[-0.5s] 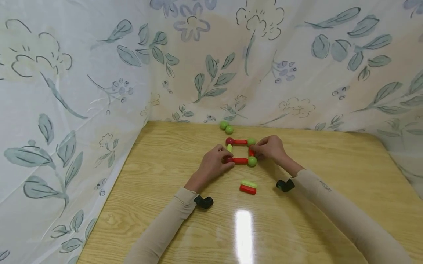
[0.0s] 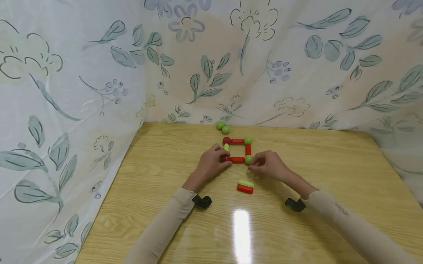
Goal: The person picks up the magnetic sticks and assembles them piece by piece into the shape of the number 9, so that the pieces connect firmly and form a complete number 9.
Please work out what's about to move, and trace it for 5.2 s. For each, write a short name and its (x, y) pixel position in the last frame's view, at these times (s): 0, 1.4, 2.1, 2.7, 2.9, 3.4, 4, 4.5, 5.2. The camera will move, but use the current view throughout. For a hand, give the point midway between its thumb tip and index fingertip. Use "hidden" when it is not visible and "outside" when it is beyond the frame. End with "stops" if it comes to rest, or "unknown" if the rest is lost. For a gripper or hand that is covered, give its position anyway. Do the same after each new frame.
light green magnetic stick: (246, 183) (251, 176) (251, 170) (252, 170) (253, 171) (256, 173) (257, 174) (258, 173) (255, 169)
green magnetic ball: (225, 130) (225, 130) (225, 130) (225, 130) (225, 130) hidden hidden hidden (233, 159)
left hand: (232, 160) (234, 159) (233, 159) (229, 149) (227, 138) (231, 130) (231, 132) (226, 129) (237, 160)
right hand: (252, 168) (254, 176) (253, 169) (254, 170) (256, 171) (259, 172) (260, 173) (260, 172) (258, 168)

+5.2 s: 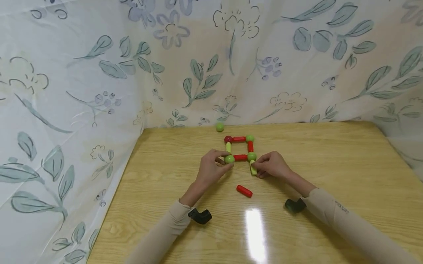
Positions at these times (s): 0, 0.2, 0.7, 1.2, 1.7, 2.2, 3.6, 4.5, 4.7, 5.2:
light green magnetic stick: (253, 168) (252, 166) (248, 163) stops
red magnetic stick: (245, 191) (245, 191) (245, 191) (245, 191) (245, 191) (244, 190) (237, 172) stops
green magnetic ball: (229, 159) (238, 169) (249, 173) stops
left hand: (233, 160) (241, 170) (251, 175) (250, 174) (248, 175) (244, 190) (237, 175) (211, 133) (218, 128) (223, 126)
right hand: (256, 167) (254, 165) (251, 162) (252, 166) (250, 175) stops

